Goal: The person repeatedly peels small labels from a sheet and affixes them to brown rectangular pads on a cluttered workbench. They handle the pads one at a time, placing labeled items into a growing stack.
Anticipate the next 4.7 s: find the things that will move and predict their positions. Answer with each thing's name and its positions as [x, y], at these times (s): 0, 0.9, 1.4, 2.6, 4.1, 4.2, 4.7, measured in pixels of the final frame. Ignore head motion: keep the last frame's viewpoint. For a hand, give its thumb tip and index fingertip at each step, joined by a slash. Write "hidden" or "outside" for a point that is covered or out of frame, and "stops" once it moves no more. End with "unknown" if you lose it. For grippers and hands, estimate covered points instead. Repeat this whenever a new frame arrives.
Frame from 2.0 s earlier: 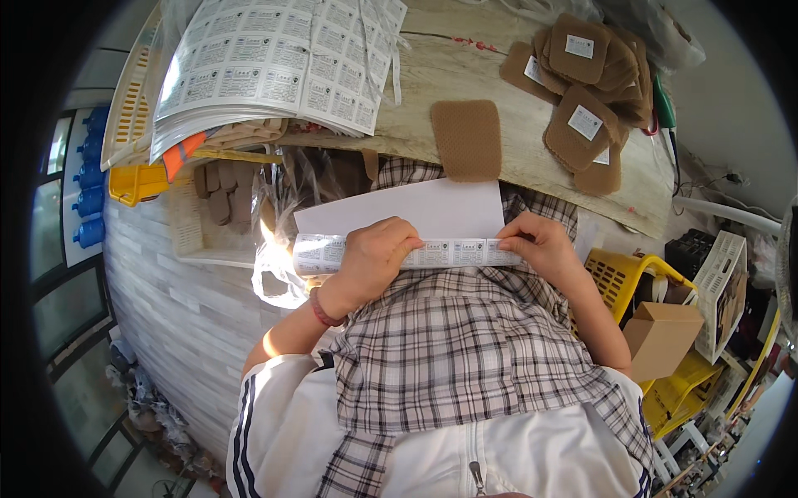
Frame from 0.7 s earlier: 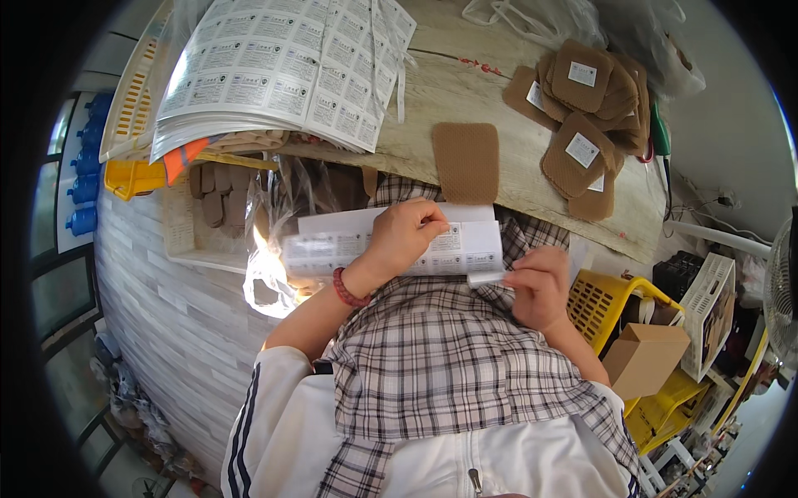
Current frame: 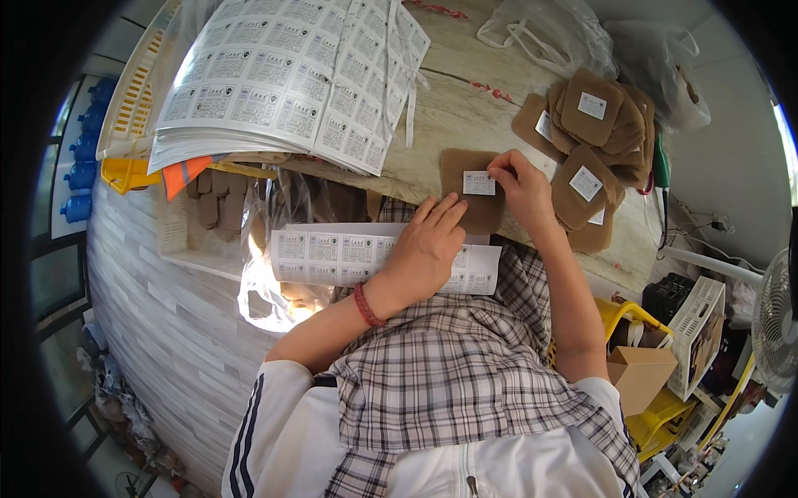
white sheet of printed labels: [384, 258] [386, 257] [387, 257] [389, 266] [445, 266] [440, 264] [472, 226]
small white label: [479, 183] [479, 181] [478, 181] [513, 193] [579, 107] stops
brown rectangular pad: [473, 190] [473, 190] [473, 190] [511, 200] [576, 115] stops
right hand: [494, 169]/[495, 167] [494, 167]/[495, 166] [493, 171]/[494, 170] [534, 180]/[540, 169] [538, 253]/[537, 243] [547, 243]/[546, 235] [562, 225]/[563, 216]

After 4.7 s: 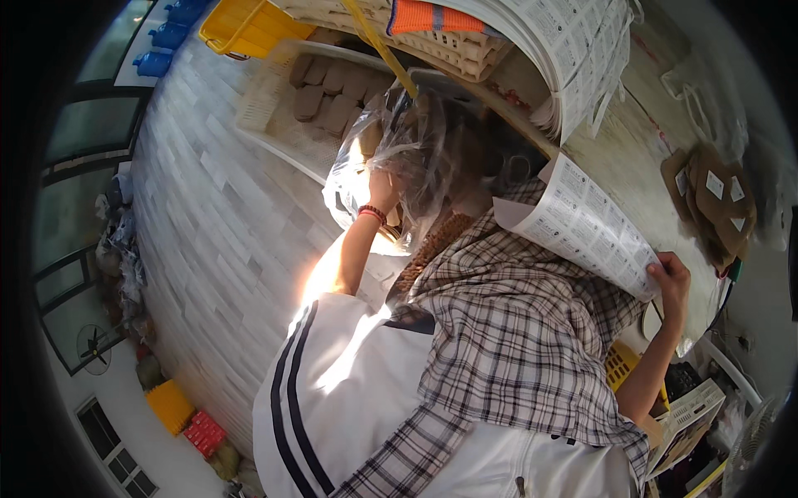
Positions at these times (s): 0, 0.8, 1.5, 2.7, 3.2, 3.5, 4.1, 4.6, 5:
white sheet of printed labels: [586, 230] [583, 232] [581, 230] [555, 249] [567, 254] [575, 273] stops
stack of brown pads: hidden hidden hidden [355, 211] [385, 200] [563, 185] [638, 173] [651, 183] [666, 182]
left hand: [401, 177]/[404, 167] [448, 157]/[440, 139] [455, 152]/[453, 141] [353, 204]/[356, 191] [351, 218]/[371, 173] [518, 186]/[553, 138] [615, 166]/[637, 137] [639, 178]/[664, 146] [659, 173]/[674, 145]
right hand: [650, 267]/[653, 260] [646, 274]/[649, 264] [642, 274]/[646, 265] [623, 304]/[629, 288] [616, 312]/[617, 240] [683, 191]/[606, 165] [680, 205]/[680, 187] [666, 214]/[675, 191] [656, 197]/[673, 183]

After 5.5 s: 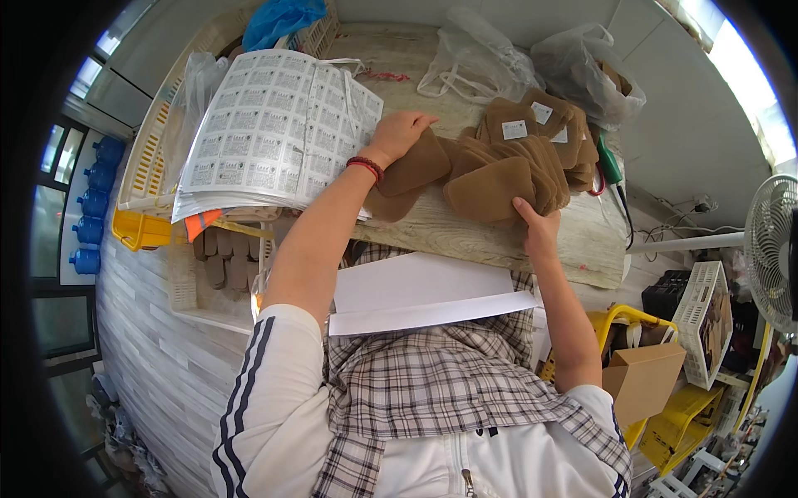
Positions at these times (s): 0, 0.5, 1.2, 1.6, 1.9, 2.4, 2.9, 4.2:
stack of brown pads: [509, 182] [511, 198] [511, 214] [509, 214] [510, 218] [508, 219] [511, 217] [509, 200]
left hand: [435, 121]/[429, 122] [477, 228]/[469, 154] [481, 237]/[489, 169] [482, 239]/[483, 164] [480, 244]/[484, 166] [485, 243]/[484, 167] [498, 235]/[528, 224] [499, 232]/[508, 231]
right hand: [518, 198]/[529, 177] [515, 230]/[529, 200] [518, 260]/[536, 191] [508, 260]/[552, 193] [500, 259]/[565, 200] [500, 265]/[563, 200] [500, 249]/[538, 191] [529, 225]/[536, 188]

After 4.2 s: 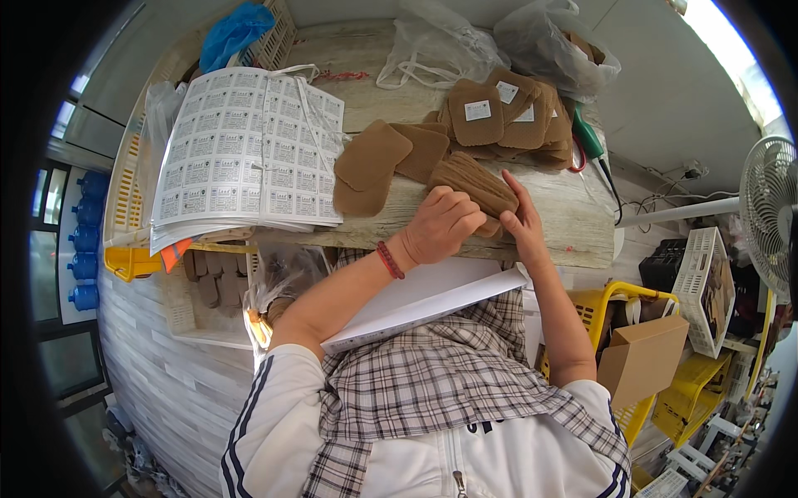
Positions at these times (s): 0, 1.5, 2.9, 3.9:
white sheet of printed labels: [424, 299] [424, 299] [398, 314] [369, 299]
stack of brown pads: [476, 189] [437, 205] [437, 212] [437, 212]
left hand: [468, 223]/[477, 222] [406, 213]/[420, 193] [376, 322]/[380, 297] [410, 288]/[414, 280]
right hand: [500, 212]/[506, 172] [449, 252]/[426, 214] [466, 288]/[462, 281] [460, 283]/[455, 275]

